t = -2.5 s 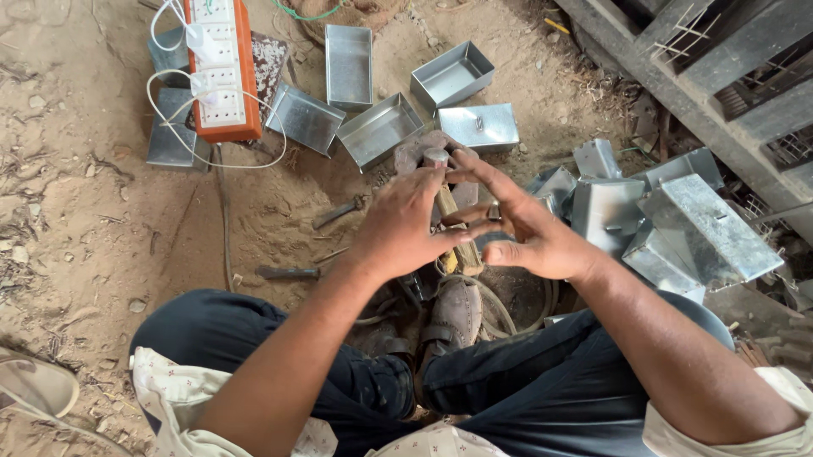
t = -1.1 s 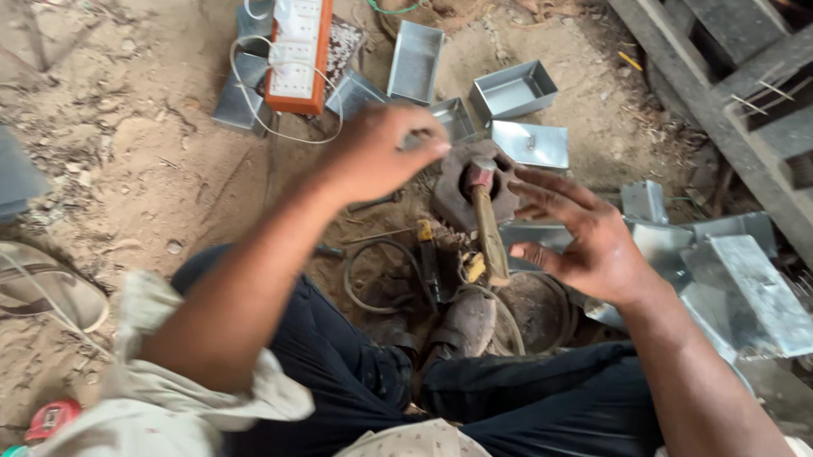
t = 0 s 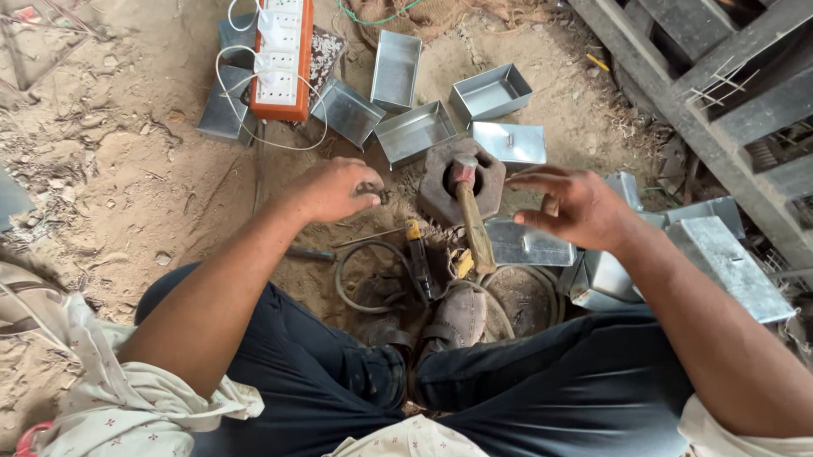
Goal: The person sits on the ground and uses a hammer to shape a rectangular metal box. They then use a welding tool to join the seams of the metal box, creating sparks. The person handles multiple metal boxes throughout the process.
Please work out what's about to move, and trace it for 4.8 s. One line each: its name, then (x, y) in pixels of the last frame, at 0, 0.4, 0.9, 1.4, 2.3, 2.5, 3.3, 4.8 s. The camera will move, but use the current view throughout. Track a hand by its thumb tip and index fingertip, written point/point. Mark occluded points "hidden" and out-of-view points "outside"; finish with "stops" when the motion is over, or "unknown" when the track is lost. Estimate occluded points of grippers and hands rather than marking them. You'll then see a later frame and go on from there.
left hand: (379, 206)/(379, 190) (366, 185)/(366, 170) (364, 186)/(364, 171) (360, 183)/(359, 167) (364, 172)/(337, 186) (362, 168)/(338, 179) (360, 187)/(362, 145) (430, 142)/(433, 144)
right hand: (515, 221)/(508, 187) (541, 200)/(539, 174) (522, 206)/(519, 181) (526, 209)/(519, 183) (526, 209)/(524, 184) (525, 208)/(522, 183) (528, 213)/(526, 187) (425, 240)/(397, 178)

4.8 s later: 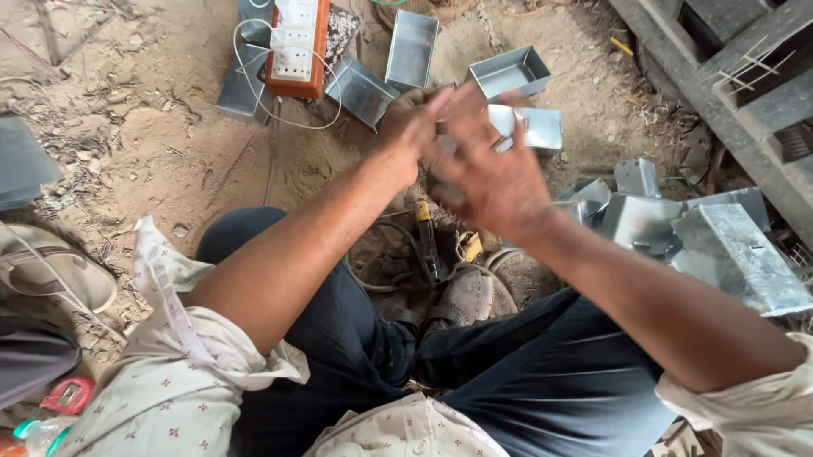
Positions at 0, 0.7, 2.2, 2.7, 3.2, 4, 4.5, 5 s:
left hand: (448, 106)/(450, 109) (443, 99)/(445, 99) (373, 109)/(376, 101) (381, 106)/(381, 96) (395, 115)/(397, 105) (406, 112)/(407, 105) (404, 116)/(404, 109) (399, 154)/(403, 105)
right hand: (439, 205)/(415, 137) (428, 209)/(394, 154) (514, 174)/(517, 156) (513, 178)/(515, 159) (509, 184)/(509, 168) (505, 186)/(502, 162) (505, 187)/(502, 162) (507, 191)/(504, 169)

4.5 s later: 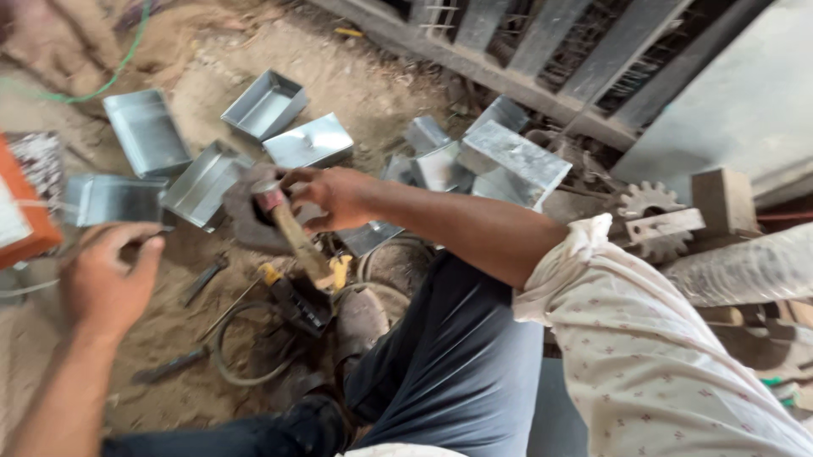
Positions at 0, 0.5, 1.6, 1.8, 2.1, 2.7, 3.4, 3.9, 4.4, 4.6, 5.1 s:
left hand: (158, 244)/(153, 237) (187, 275)/(155, 230) (182, 275)/(168, 254) (179, 276)/(166, 254) (179, 277)/(167, 256) (179, 281)/(167, 257) (174, 276)/(125, 223) (176, 276)/(140, 232) (176, 283)/(171, 287) (180, 283)/(161, 298) (174, 280)/(169, 268)
right hand: (308, 237)/(292, 217) (309, 241)/(296, 223) (313, 246)/(305, 232) (312, 245)/(306, 231) (309, 245)/(304, 229) (310, 245)/(300, 229) (310, 249)/(302, 235) (311, 249)/(304, 234) (308, 244)/(306, 234) (308, 245)/(331, 237) (310, 247)/(304, 232)

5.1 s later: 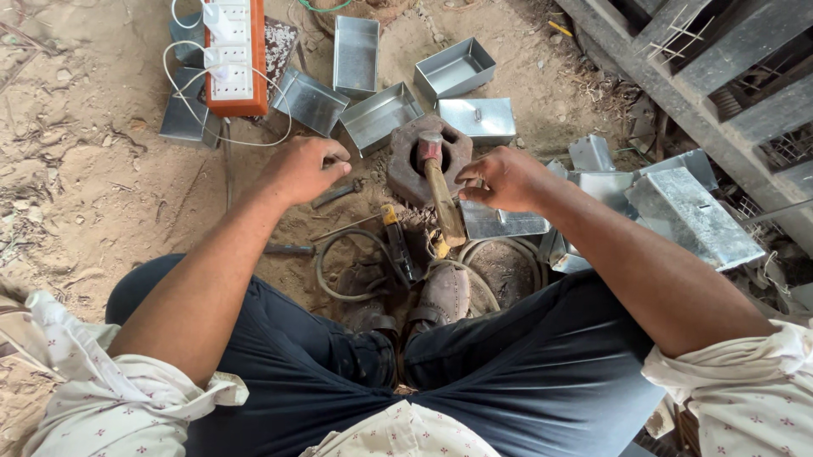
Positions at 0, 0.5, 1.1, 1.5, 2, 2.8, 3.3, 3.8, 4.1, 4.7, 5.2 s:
left hand: (346, 169)/(345, 158) (347, 170)/(345, 159) (343, 168)/(340, 158) (338, 167)/(337, 156) (342, 169)/(334, 117) (359, 169)/(359, 124) (355, 175)/(353, 135) (354, 174)/(353, 136) (352, 174)/(351, 137) (369, 125)/(353, 117) (382, 149)/(384, 147)
right hand: (460, 198)/(459, 183) (460, 198)/(459, 182) (457, 202)/(455, 183) (453, 202)/(449, 184) (457, 204)/(444, 171) (459, 204)/(445, 173) (452, 208)/(438, 179) (455, 207)/(440, 177) (455, 208)/(442, 177) (478, 129)/(485, 108) (453, 133)/(459, 126)

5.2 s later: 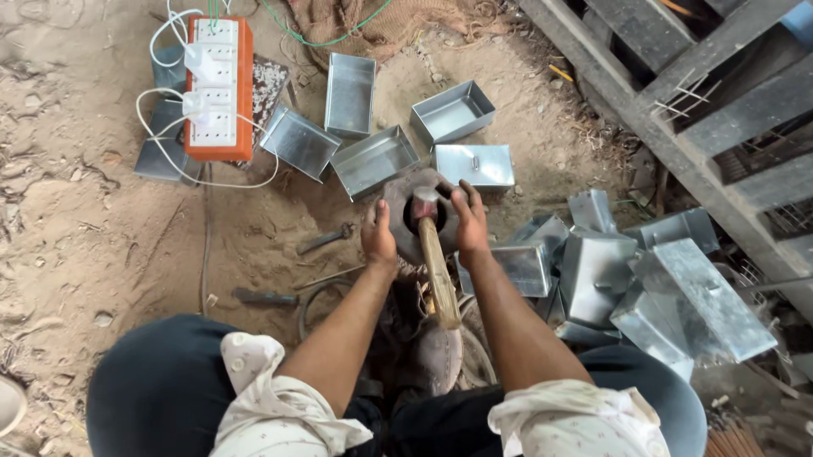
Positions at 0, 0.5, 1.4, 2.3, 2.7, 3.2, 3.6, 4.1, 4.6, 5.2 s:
hexagonal iron weight: (423, 215) (428, 210) (417, 205) (428, 193) (417, 195) (420, 213) (425, 225) (421, 205) (457, 202) (508, 220)
wooden-handled hammer: (433, 258) (428, 252) (428, 248) (442, 235) (432, 237) (436, 254) (432, 270) (421, 243) (453, 230) (462, 240)
left hand: (381, 203)/(382, 196) (388, 193)/(392, 184) (382, 197)/(379, 189) (392, 189)/(385, 191) (392, 189)/(376, 192) (395, 211)/(385, 210) (388, 211)/(403, 209) (436, 215)/(394, 203) (467, 281)/(482, 215) (501, 238)/(498, 193)
right hand: (458, 190)/(463, 179) (448, 198)/(464, 187) (435, 197)/(456, 182) (449, 174)/(449, 181) (442, 179)/(444, 178) (446, 211)/(449, 201) (442, 221)/(440, 212) (454, 205)/(464, 196) (467, 209)/(478, 193) (549, 203)/(540, 184)

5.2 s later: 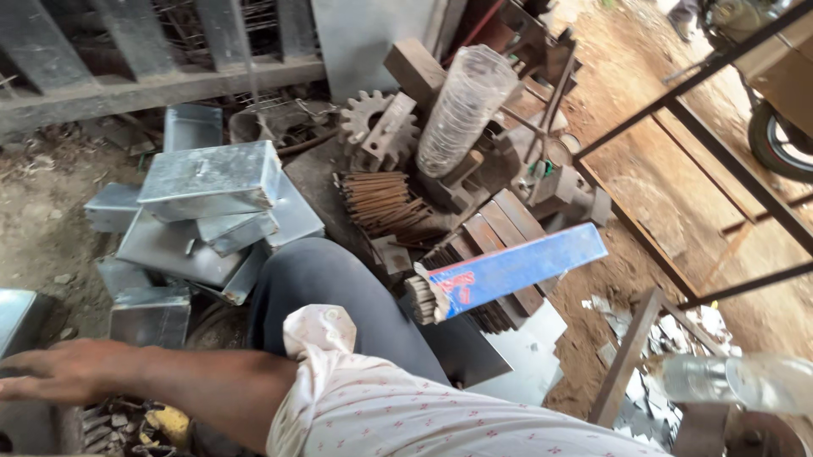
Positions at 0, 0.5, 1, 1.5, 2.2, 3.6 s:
hexagonal iron weight: (28, 413) outside outside outside outside outside
left hand: (123, 352)/(38, 357) (69, 429)/(30, 450) outside outside outside outside
right hand: outside outside (12, 377)/(24, 368) (15, 399)/(19, 380) (2, 407)/(13, 387) outside

